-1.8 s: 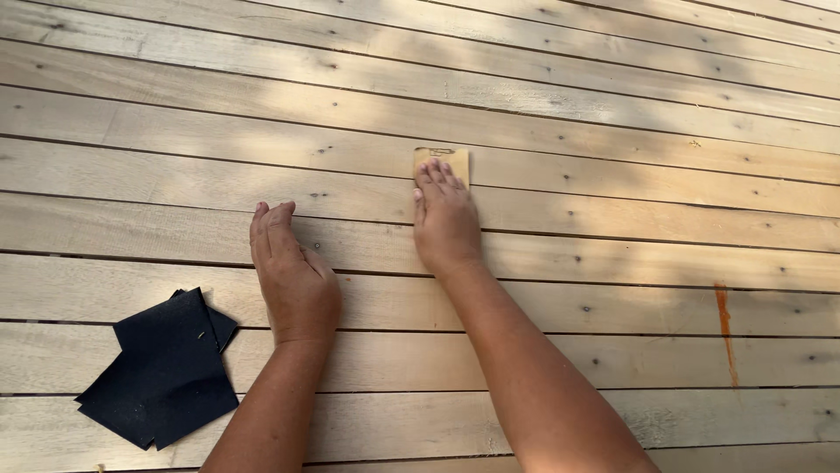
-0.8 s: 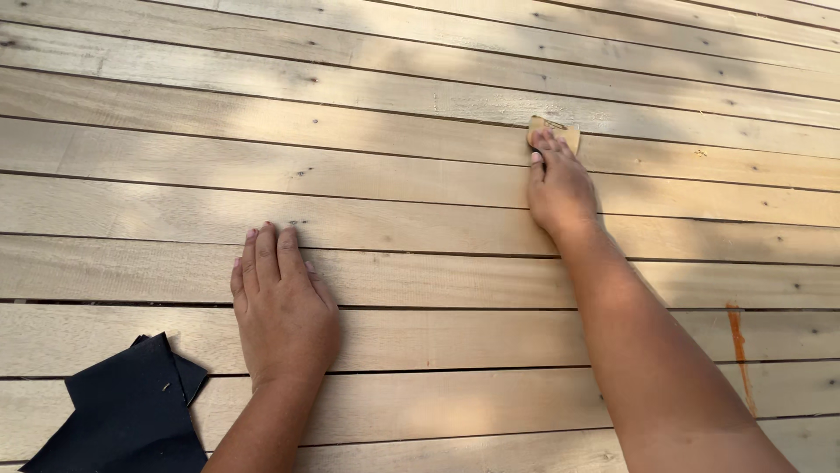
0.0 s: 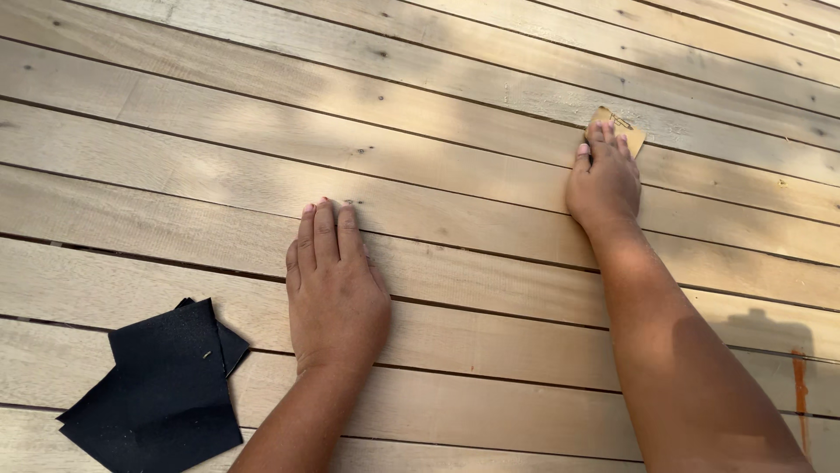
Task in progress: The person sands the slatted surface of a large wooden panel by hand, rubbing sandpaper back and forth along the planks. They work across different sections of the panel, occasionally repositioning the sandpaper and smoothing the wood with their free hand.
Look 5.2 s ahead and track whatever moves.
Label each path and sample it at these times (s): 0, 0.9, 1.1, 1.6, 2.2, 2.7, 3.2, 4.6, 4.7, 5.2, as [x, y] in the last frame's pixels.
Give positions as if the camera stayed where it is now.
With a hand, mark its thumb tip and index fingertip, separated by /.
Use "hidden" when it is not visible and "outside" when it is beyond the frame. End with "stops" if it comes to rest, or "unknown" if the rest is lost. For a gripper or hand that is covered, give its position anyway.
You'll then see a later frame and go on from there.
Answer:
worn tan-backed sandpaper piece: [616, 134] [400, 102] [397, 130] [401, 109] [440, 147] [649, 194] [624, 169] [569, 235] [600, 185] [594, 193]
left hand: [362, 253]/[338, 204] [334, 243]/[311, 209] [342, 238]/[318, 208] [346, 239]/[323, 212] [359, 235]/[330, 210] [352, 234]/[327, 211] [386, 239]/[358, 185] [382, 245]/[359, 191] stops
right hand: [578, 140]/[584, 112] [365, 139]/[380, 92] [371, 172]/[374, 130] [372, 144]/[381, 108] [409, 182]/[422, 145] [615, 207]/[629, 178] [587, 183]/[606, 154] [541, 275]/[550, 236] [573, 212]/[581, 180] [571, 227]/[575, 194]

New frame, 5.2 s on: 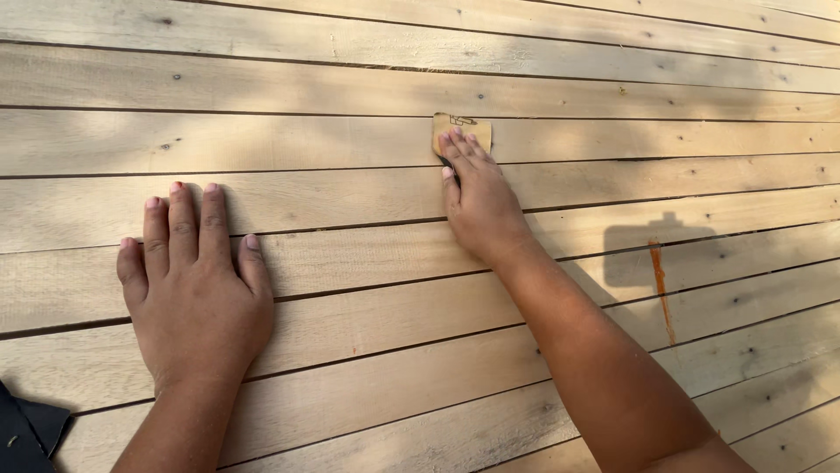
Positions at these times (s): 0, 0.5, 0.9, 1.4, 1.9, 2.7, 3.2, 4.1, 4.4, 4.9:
worn tan-backed sandpaper piece: [462, 135] [445, 167] [419, 174] [378, 157] [281, 140] [390, 119] [163, 123] [228, 232] [536, 206] [317, 264]
left hand: [247, 242]/[204, 188] [250, 245]/[210, 191] [213, 231]/[197, 199] [186, 230]/[178, 199] [182, 232]/[163, 194] [163, 240]/[142, 194] [179, 236]/[160, 189] [135, 272]/[148, 229] [182, 273]/[179, 234] [286, 304]/[291, 281]
right hand: [448, 175]/[446, 141] [436, 211]/[430, 173] [407, 224]/[400, 181] [357, 202]/[354, 158] [272, 199]/[263, 150] [371, 160]/[379, 117] [150, 174]/[146, 124] [240, 291]/[217, 252] [519, 227]/[512, 200] [429, 293]/[430, 270]

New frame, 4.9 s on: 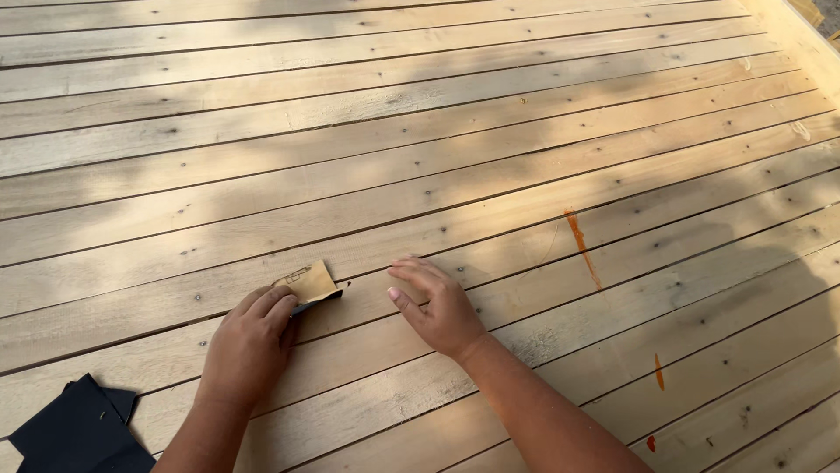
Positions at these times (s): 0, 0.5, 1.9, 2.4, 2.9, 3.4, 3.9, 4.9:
worn tan-backed sandpaper piece: [307, 285] [328, 244] [142, 292] [338, 267] [436, 265] [157, 345] [513, 303] [504, 329]
left hand: [287, 320]/[288, 302] [335, 245]/[321, 261] [152, 288]/[146, 326] [356, 274]/[345, 286] [444, 279]/[443, 276] [163, 338]/[156, 372] [517, 323]/[516, 315] [509, 350]/[506, 342]
right hand: [398, 291]/[397, 273] [458, 265]/[478, 229] [468, 263]/[480, 227] [478, 258]/[482, 223] [497, 330]/[501, 290] [515, 357]/[540, 309] [526, 369]/[549, 323] [500, 390]/[547, 364]

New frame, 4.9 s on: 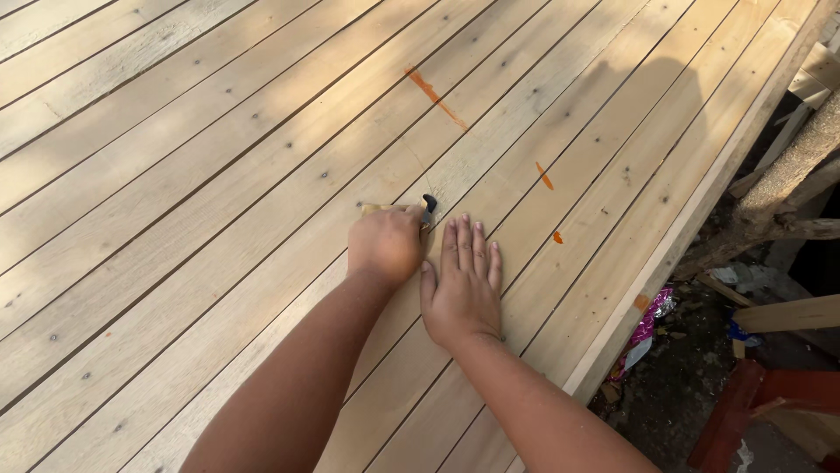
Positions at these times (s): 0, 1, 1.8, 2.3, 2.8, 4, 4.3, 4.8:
worn tan-backed sandpaper piece: [400, 210] outside stops
black sandpaper sheet with tan printed back: hidden outside outside [281, 315] [346, 227] [340, 238] [340, 226] [339, 239]
left hand: [420, 228]/[416, 223] outside outside [330, 338]/[306, 297] [395, 249]/[390, 213] [383, 273]/[375, 232] [385, 259]/[372, 221] [383, 271]/[374, 233]
right hand: [427, 266]/[456, 222] [377, 279]/[397, 224] [365, 297]/[383, 240] [422, 260]/[444, 210] [415, 267]/[440, 214] [406, 243]/[402, 191] stops

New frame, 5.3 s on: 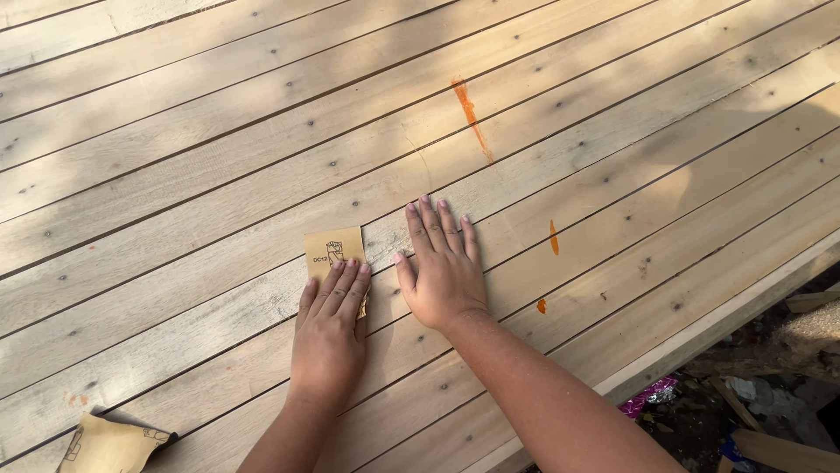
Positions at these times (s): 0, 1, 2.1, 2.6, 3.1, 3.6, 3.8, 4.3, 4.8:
black sandpaper sheet with tan printed back: [335, 259] [363, 212] [340, 259] [338, 245] [338, 226] [332, 228] [319, 277] [298, 277] [307, 250]
left hand: [368, 298]/[370, 253] [391, 264]/[393, 223] [368, 297]/[372, 254] [365, 286]/[371, 246] [365, 273]/[366, 234] [360, 274]/[362, 236] [347, 316]/[350, 275] [327, 319]/[330, 277] [335, 288]/[339, 247]

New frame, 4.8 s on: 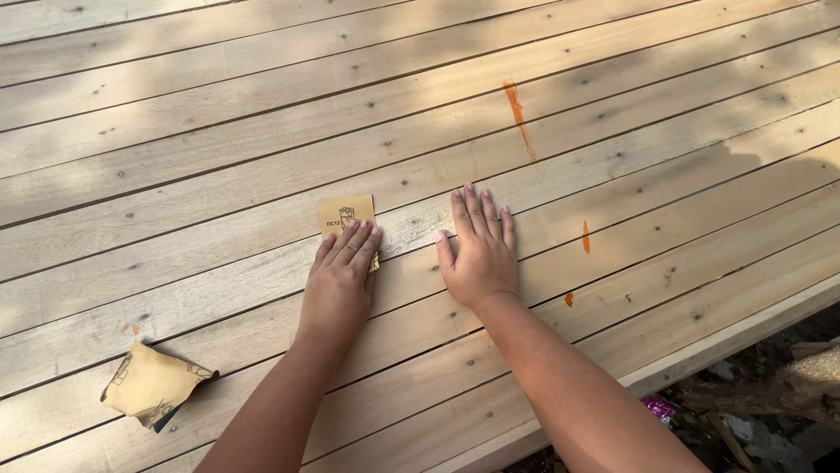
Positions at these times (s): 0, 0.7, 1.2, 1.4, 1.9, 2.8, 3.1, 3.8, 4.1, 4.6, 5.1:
black sandpaper sheet with tan printed back: [348, 225] [325, 247] [305, 254] [313, 205] [311, 215] [156, 278] [429, 199] [325, 248] [413, 189] [416, 221] [432, 223]
left hand: [369, 265]/[378, 226] [346, 289]/[354, 249] [330, 293]/[336, 253] [340, 247]/[342, 210] [335, 259]/[339, 221] [210, 297]/[197, 264] [441, 241]/[450, 213] [346, 297]/[352, 260] [422, 231]/[439, 197] [426, 264]/[440, 228] [439, 269]/[455, 232]
right hand: [441, 235]/[460, 191] [410, 250]/[437, 203] [378, 237]/[392, 188] [381, 237]/[396, 187] [383, 237]/[398, 187] [403, 228]/[408, 188] [459, 209]/[459, 172] [490, 211]/[511, 171] [484, 217]/[504, 177] [482, 217]/[503, 180] [520, 219]/[536, 183]

